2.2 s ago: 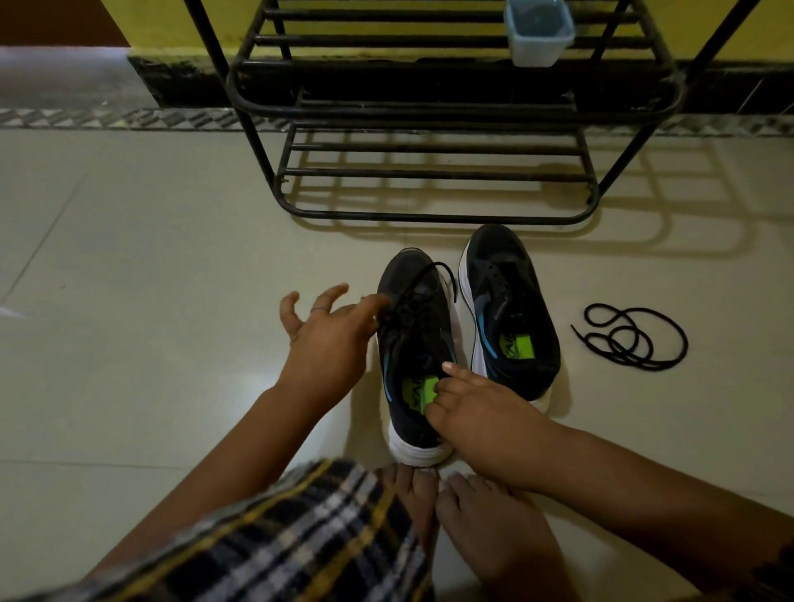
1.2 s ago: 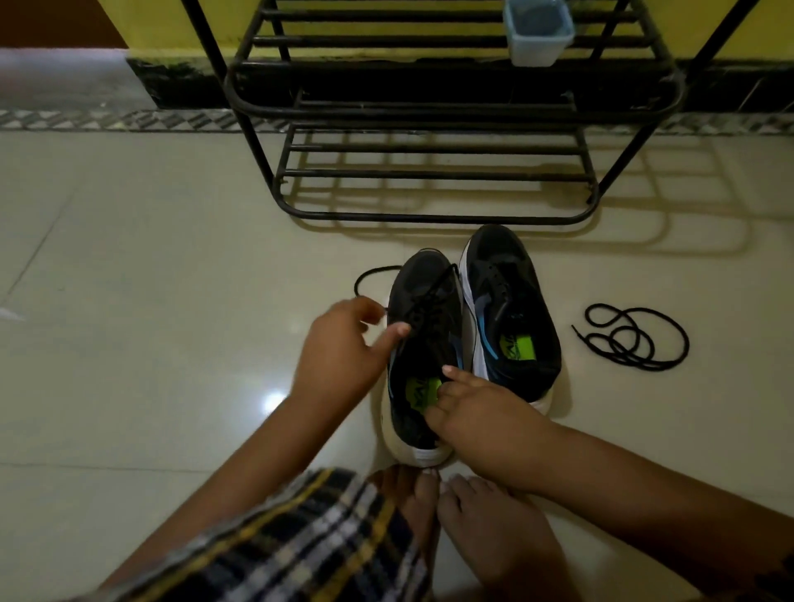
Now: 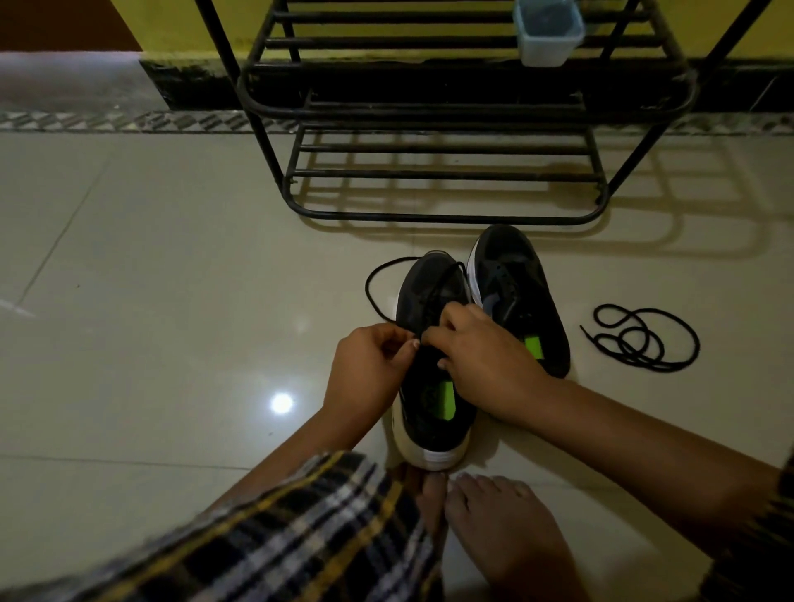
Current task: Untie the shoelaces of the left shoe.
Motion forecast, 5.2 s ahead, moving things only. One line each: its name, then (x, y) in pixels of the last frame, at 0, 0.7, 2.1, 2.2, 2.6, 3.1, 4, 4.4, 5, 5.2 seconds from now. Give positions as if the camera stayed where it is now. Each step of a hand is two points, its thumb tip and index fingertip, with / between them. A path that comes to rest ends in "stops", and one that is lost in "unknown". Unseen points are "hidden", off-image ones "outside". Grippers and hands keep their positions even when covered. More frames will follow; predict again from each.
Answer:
black shoelace: (426, 307) (428, 315) (427, 317) (427, 318) (428, 318) (430, 324) (432, 326) (432, 326) (433, 317) (430, 316)
right hand: (435, 353)/(418, 332) (444, 399)/(412, 378) (426, 419)/(434, 428) (421, 403)/(431, 411) (434, 414)/(429, 428) (439, 418)/(419, 428) (449, 397)/(436, 426) (468, 374)/(454, 415) (448, 320)/(457, 290) (425, 339)/(454, 320)

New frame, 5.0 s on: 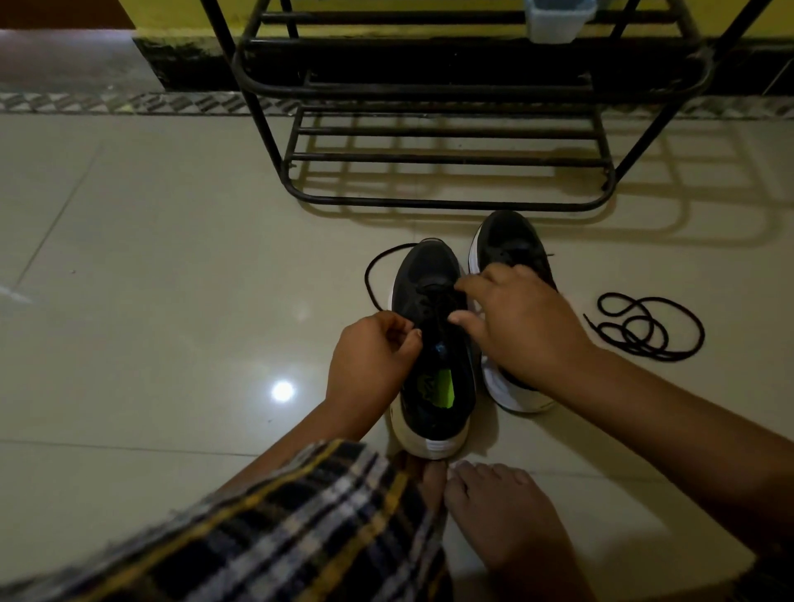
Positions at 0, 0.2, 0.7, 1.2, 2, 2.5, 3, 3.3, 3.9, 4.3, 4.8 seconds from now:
black shoelace: (434, 304) (431, 303) (431, 303) (438, 301) (443, 304) (416, 311) (432, 306) (412, 300) (419, 304) (419, 304) (424, 309)
left hand: (415, 328)/(416, 334) (418, 329)/(418, 331) (398, 325)/(400, 333) (429, 327)/(441, 304) (437, 312)/(424, 323) (369, 294)/(370, 292) (424, 305)/(427, 303) (360, 273)/(369, 272) (392, 306)/(379, 300) (411, 323)/(417, 321) (409, 324)/(411, 322)
right hand: (449, 306)/(459, 276) (426, 326)/(455, 307) (466, 313)/(494, 332) (460, 318)/(480, 335) (463, 328)/(486, 343) (458, 327)/(482, 341) (455, 328)/(477, 341) (457, 327)/(482, 341) (450, 329)/(472, 342) (469, 328)/(453, 285) (472, 387)/(440, 372)

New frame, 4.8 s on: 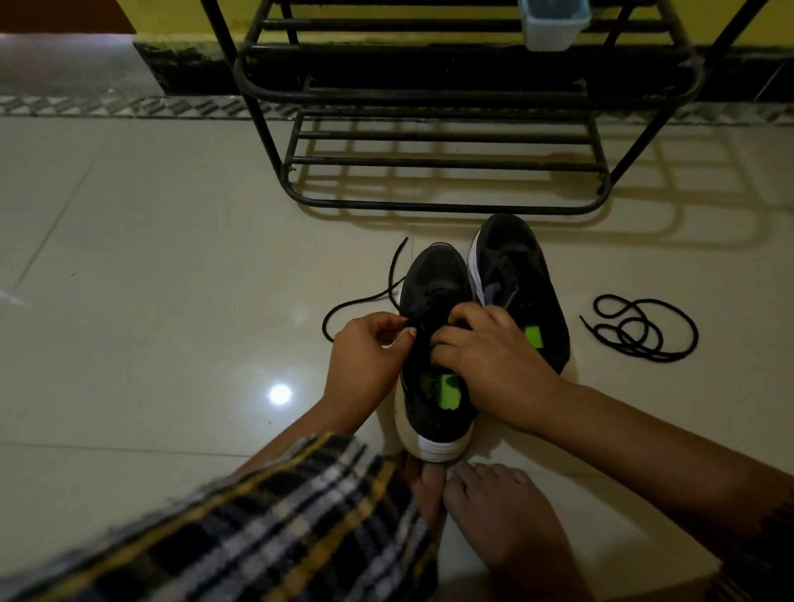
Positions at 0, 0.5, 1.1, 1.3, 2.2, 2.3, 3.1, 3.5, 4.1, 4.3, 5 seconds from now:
black shoelace: (423, 310) (442, 303) (444, 306) (445, 305) (476, 293) (470, 305) (445, 306) (445, 306) (445, 303) (445, 304) (450, 312)
left hand: (409, 325)/(410, 323) (409, 330)/(407, 330) (433, 332)/(430, 330) (434, 332)/(432, 331) (430, 332)/(429, 329) (428, 331)/(427, 328) (427, 332)/(428, 327) (408, 333)/(411, 326) (440, 316)/(438, 308) (427, 300)/(432, 304) (444, 316)/(441, 295)
right hand: (471, 388)/(439, 373) (478, 291)/(488, 286) (452, 314)/(448, 302) (450, 312)/(450, 308) (519, 226)/(532, 236) (523, 218)/(531, 228) (447, 326)/(481, 335) (469, 313)/(495, 336) (452, 324)/(482, 342) (463, 323)/(493, 343) (464, 331)/(466, 318)

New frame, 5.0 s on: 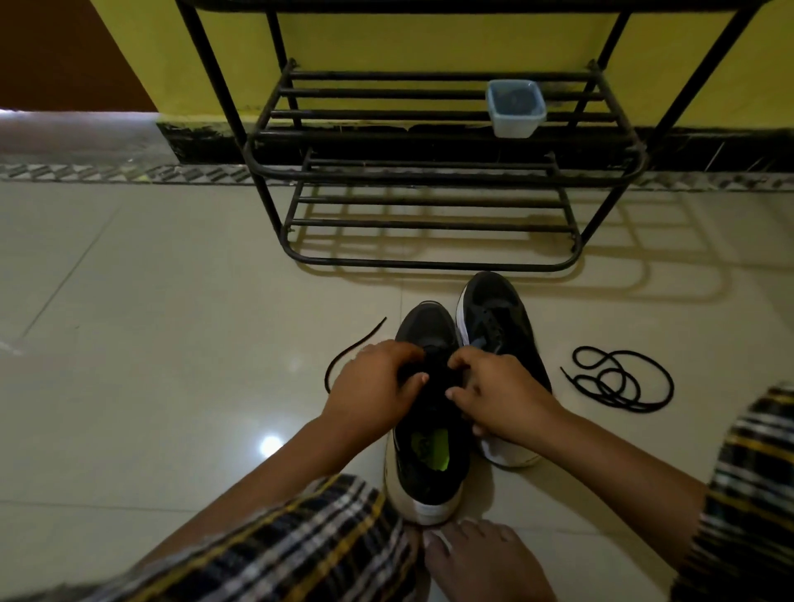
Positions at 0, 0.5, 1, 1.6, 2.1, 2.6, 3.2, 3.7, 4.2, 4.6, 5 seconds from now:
black shoelace: (432, 366) (431, 362) (395, 365) (429, 365) (436, 363) (422, 351) (415, 365) (405, 367) (399, 371) (400, 370) (409, 370)
left hand: (427, 369)/(424, 349) (413, 347)/(419, 359) (344, 354)/(350, 353) (423, 382)/(422, 345) (427, 370)/(430, 358) (396, 333)/(413, 342) (392, 346)/(393, 347) (425, 394)/(415, 380) (406, 397)/(413, 379) (403, 399)/(407, 392) (395, 398)/(401, 394)
right hand: (446, 384)/(447, 371) (447, 407)/(432, 360) (450, 415)/(431, 361) (443, 436)/(439, 424) (448, 442)/(441, 427) (461, 447)/(448, 433) (458, 446)/(442, 430) (481, 491)/(463, 454) (457, 449)/(435, 405) (444, 449)/(432, 433) (449, 395)/(438, 411)

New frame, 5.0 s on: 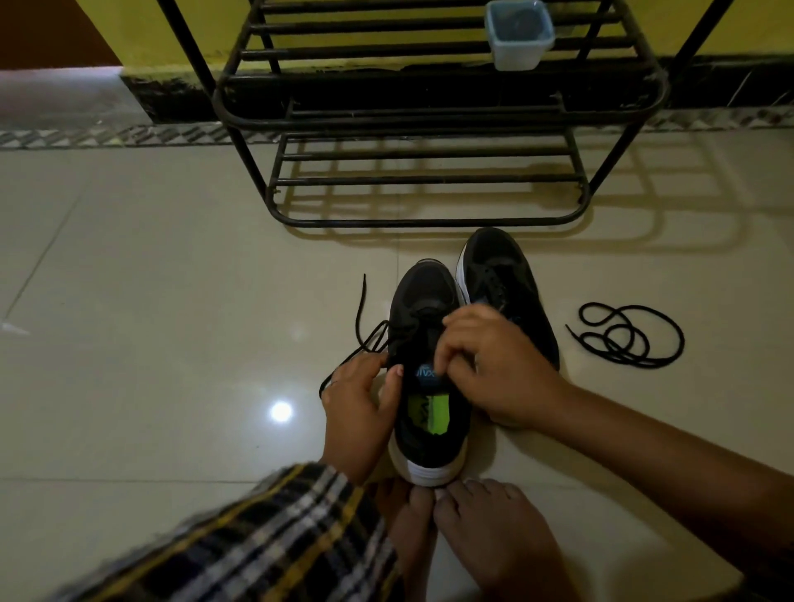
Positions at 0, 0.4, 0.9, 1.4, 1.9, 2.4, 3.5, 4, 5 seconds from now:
black shoelace: (407, 334) (415, 329) (409, 329) (427, 322) (434, 321) (418, 326) stops
right hand: (450, 359)/(438, 375) (474, 313)/(467, 302) (419, 363)/(414, 341) (479, 291)/(475, 251) (527, 310)/(534, 295) (436, 371)/(421, 333) (444, 365)/(436, 330) (456, 361)/(418, 304) (459, 373)/(424, 347)

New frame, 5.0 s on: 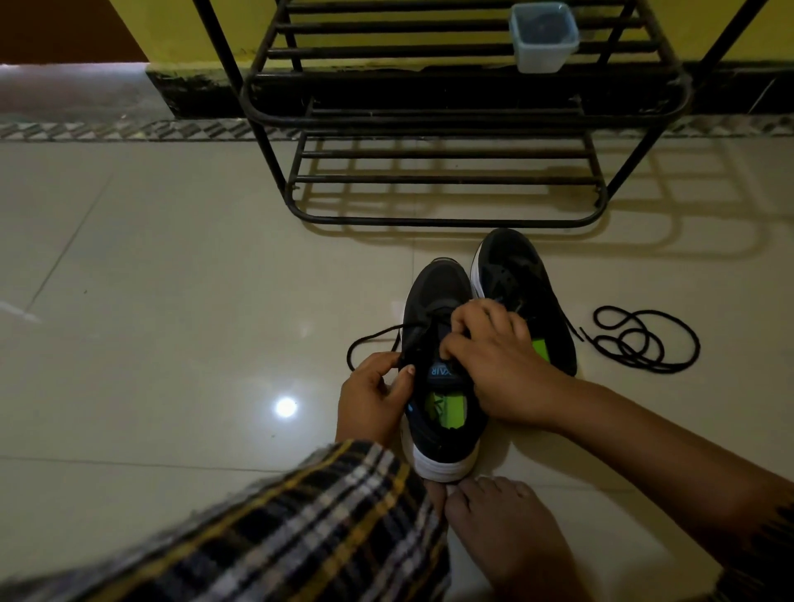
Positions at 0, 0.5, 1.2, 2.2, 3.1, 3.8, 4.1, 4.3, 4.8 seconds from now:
black shoelace: (432, 323) (429, 324) (427, 328) (447, 320) (460, 317) (462, 316) (489, 307) (510, 300) (526, 281)
right hand: (474, 371)/(440, 345) (449, 382)/(451, 372) (431, 348)/(434, 322) (480, 317)/(493, 321) (486, 303)/(488, 274) (470, 307)/(471, 317) (517, 281)/(513, 287) (545, 263)/(542, 267) (462, 326)/(446, 294)

